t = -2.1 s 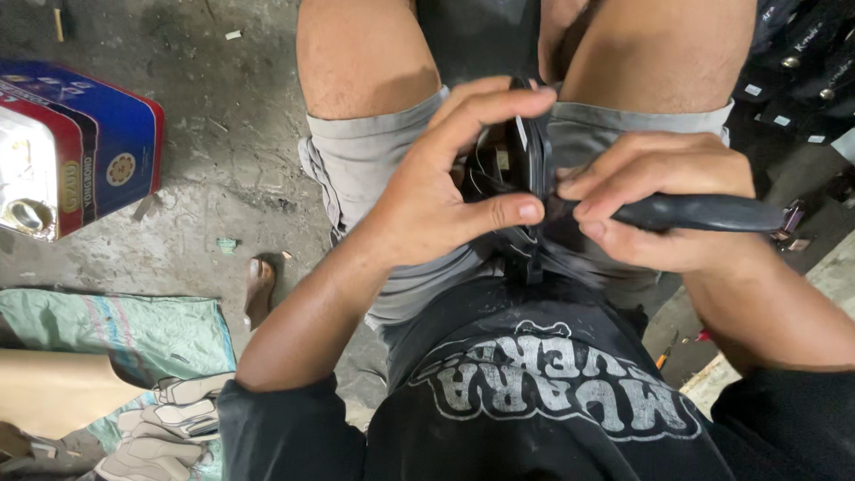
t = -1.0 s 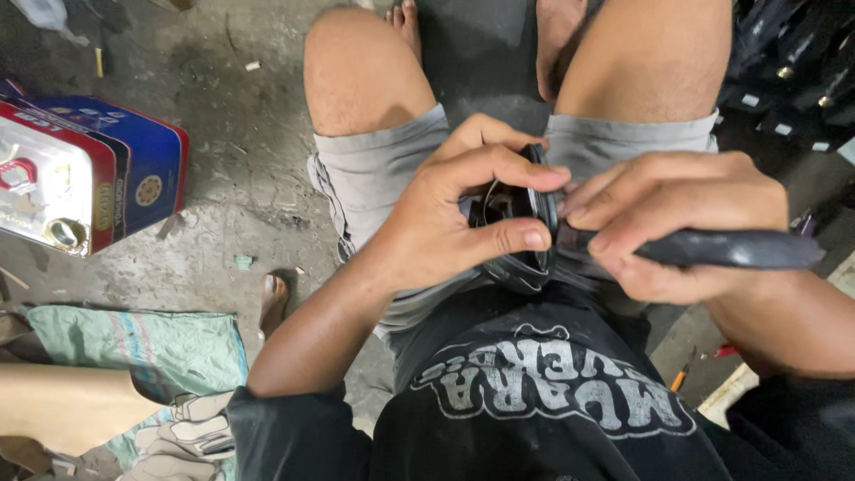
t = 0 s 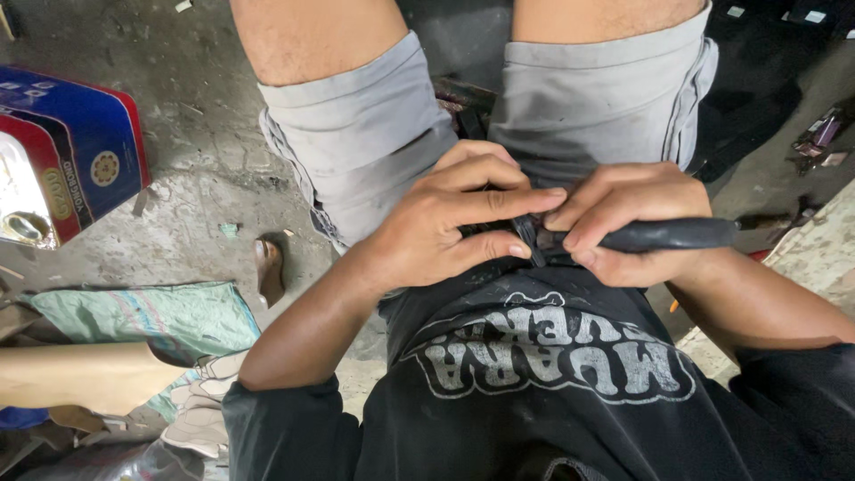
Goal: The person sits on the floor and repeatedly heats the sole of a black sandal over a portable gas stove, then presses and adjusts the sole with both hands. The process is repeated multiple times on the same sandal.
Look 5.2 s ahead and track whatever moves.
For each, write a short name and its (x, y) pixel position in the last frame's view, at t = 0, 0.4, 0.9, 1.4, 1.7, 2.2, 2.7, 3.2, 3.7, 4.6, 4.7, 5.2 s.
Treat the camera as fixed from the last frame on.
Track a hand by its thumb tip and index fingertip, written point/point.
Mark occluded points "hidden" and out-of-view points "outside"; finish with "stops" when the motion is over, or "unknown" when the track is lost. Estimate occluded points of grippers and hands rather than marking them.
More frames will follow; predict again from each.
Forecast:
black strapped sandal: (524, 230) (520, 230) (511, 219) (515, 211) (514, 180) (521, 159) (487, 172) (501, 175) (512, 177) (530, 153) (524, 168) (525, 179)
black-handled hammer: (635, 237) (631, 255) (643, 254) (635, 230) (632, 225) (656, 246) (614, 249) (634, 220) (652, 219) (683, 217) (694, 221) (707, 181)
left hand: (528, 260)/(555, 199) (534, 271)/(569, 223) (535, 297)/(545, 171) (525, 276)/(522, 168) (538, 284)/(547, 173) (554, 234)/(437, 68) (505, 264)/(463, 77) (535, 274)/(495, 99) (538, 270)/(520, 112) (535, 238)/(553, 170) (523, 233)/(540, 162) (517, 231)/(495, 65)
right hand: (579, 253)/(579, 240) (587, 277)/(589, 262) (599, 299)/(593, 285) (588, 281)/(584, 270) (588, 277)/(582, 269) (563, 250)/(586, 225) (569, 298)/(573, 255) (578, 275)/(578, 260) (579, 268)/(584, 255) (592, 288)/(596, 274) (596, 288)/(596, 272) (598, 254)/(599, 240)

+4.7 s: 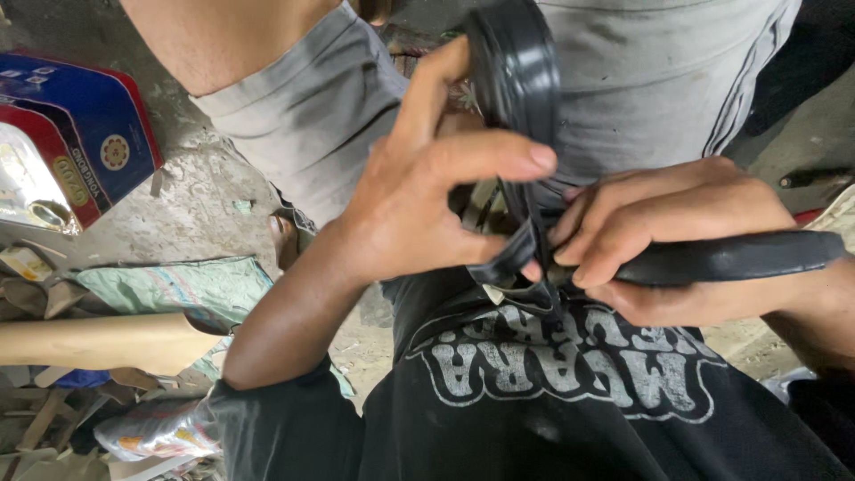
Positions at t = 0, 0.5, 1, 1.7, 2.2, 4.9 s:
black strapped sandal: (514, 167) (513, 180) (514, 191) (541, 111) outside outside
black-handled hammer: (688, 262) (693, 217) (664, 210) (617, 191) (631, 144) (631, 144)
left hand: (520, 234)/(526, 165) (513, 232)/(469, 55) (513, 229)/(463, 76) (538, 204)/(527, 27) outside outside
right hand: (600, 294)/(600, 279) (603, 257)/(603, 242) (585, 230)/(595, 218) (630, 241)/(606, 180) outside outside

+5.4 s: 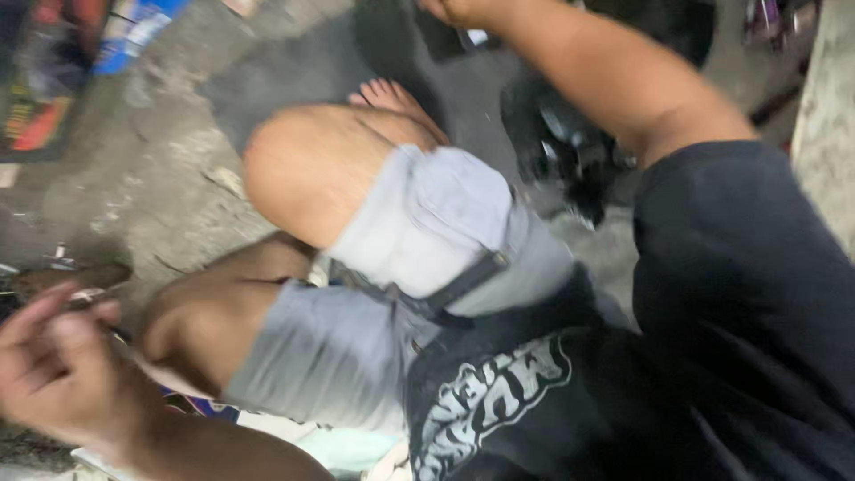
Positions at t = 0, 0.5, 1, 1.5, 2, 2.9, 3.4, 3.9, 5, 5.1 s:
black heeled sole: hidden hidden hidden (648, 182) (74, 15) outside outside outside outside outside
black heeled sole: hidden hidden hidden (649, 198) (74, 267) outside outside stops
left hand: (84, 321)/(71, 304) (65, 292)/(97, 288) (69, 249)/(100, 258) (105, 282)/(113, 280) unknown

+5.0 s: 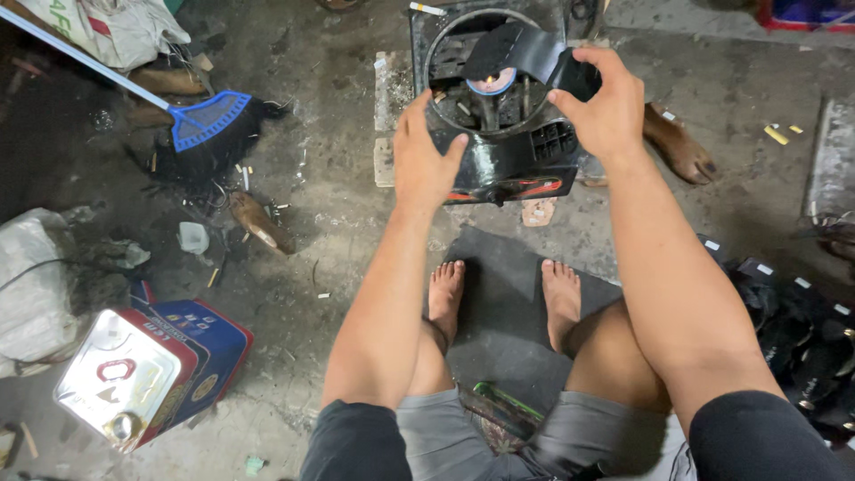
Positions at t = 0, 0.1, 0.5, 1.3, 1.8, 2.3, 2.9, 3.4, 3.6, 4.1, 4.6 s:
black heeled sole: (532, 56) (522, 73) (535, 137) (452, 63) (475, 69) (521, 341) (606, 386) (611, 359) stops
black sandal upper with tan underside: hidden hidden hidden hidden hidden outside outside (683, 283) (620, 299) (588, 317) (693, 321)
left hand: (464, 140)/(432, 97) (466, 150)/(443, 118) (490, 199)/(469, 169) (425, 109)/(403, 110) (448, 112)/(425, 106) (501, 299)/(505, 298) (578, 349)/(570, 340) (595, 264)/(603, 235) (560, 256)/(556, 258) (587, 258)/(545, 210) (643, 357)/(661, 242)
right hand: (551, 98)/(577, 55) (561, 111)/(579, 65) (589, 160)/(588, 108) (559, 132)/(568, 94) (728, 94)/(755, 64) outside outside (711, 390)/(693, 372) (660, 400)/(650, 382) (644, 400)/(637, 387) (727, 373)/(738, 330)

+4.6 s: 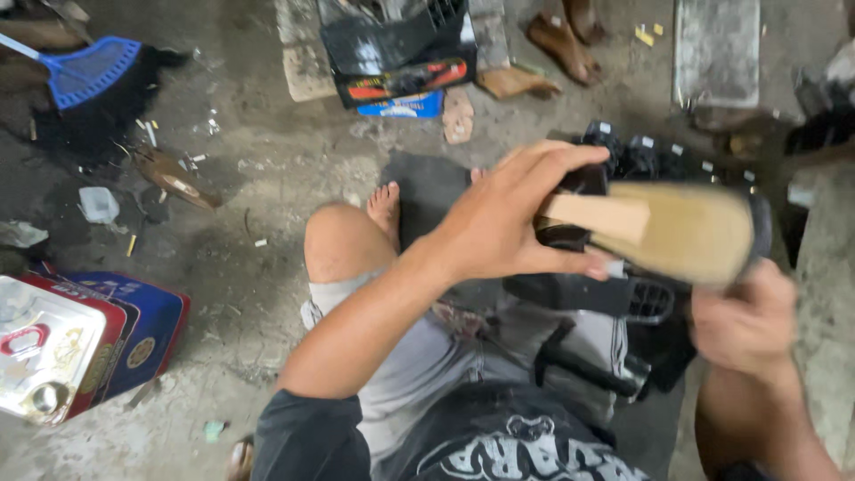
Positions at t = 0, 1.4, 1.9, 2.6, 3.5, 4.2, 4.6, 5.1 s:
black heeled sole: (588, 294) (588, 294) (588, 294) (573, 308) (604, 334) (485, 327) (493, 329) (494, 341)
black sandal upper with tan underside: (641, 224) outside outside (490, 189) (485, 301) (440, 287) (458, 286) (458, 301)
left hand: (593, 274)/(600, 153) (536, 182)/(516, 146) (545, 160)/(515, 111) (475, 132)/(470, 84) (482, 289)/(460, 233) (441, 300)/(459, 256) (477, 320)/(469, 263) (485, 325)/(473, 277)
right hand: (666, 277)/(671, 235) outside outside (618, 294)/(627, 269) (646, 340)/(630, 306) (515, 315)/(512, 287) (520, 325)/(517, 293) (514, 342)/(503, 297)

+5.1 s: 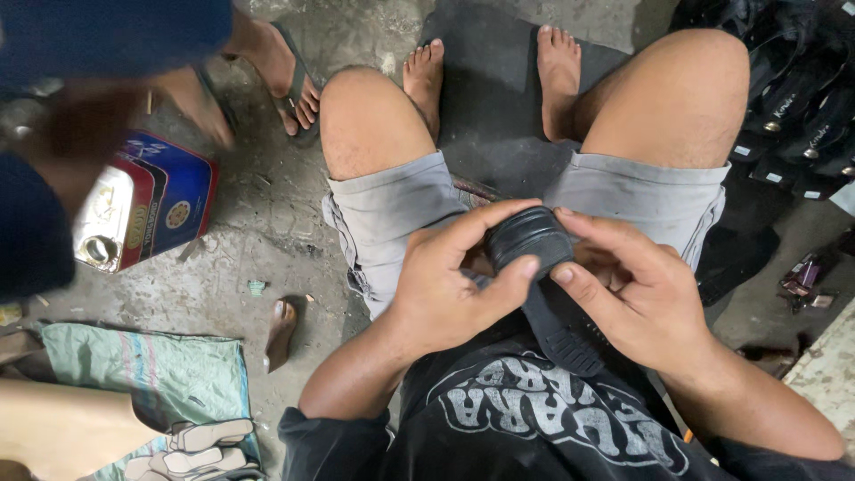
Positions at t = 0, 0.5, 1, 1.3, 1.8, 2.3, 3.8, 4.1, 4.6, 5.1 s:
black heeled sole: (548, 287) (561, 241) (599, 231) (604, 223) (598, 211) (573, 223) (549, 191) (541, 191) (539, 199) (570, 211)
black sandal upper with tan underside: (514, 240) (586, 201) (567, 189) (565, 186) (584, 172) (551, 218) (550, 218) (556, 208) (562, 208) (617, 217)
left hand: (540, 266)/(535, 200) (464, 207)/(445, 155) (569, 284)/(524, 183) (572, 270)/(541, 184) (575, 203)/(569, 138) (548, 200)/(543, 178) (471, 177)/(458, 144) (600, 221)/(615, 185) (605, 214)/(607, 196) (612, 217)/(611, 202)
right hand: (565, 276)/(563, 220) (657, 294)/(662, 258) (641, 195)/(664, 166) (638, 188)/(668, 164) (639, 169)/(673, 134) (632, 175)/(643, 168) (633, 225)/(661, 182) (609, 221)/(630, 193) (612, 219)/(632, 191) (661, 239)/(667, 199)

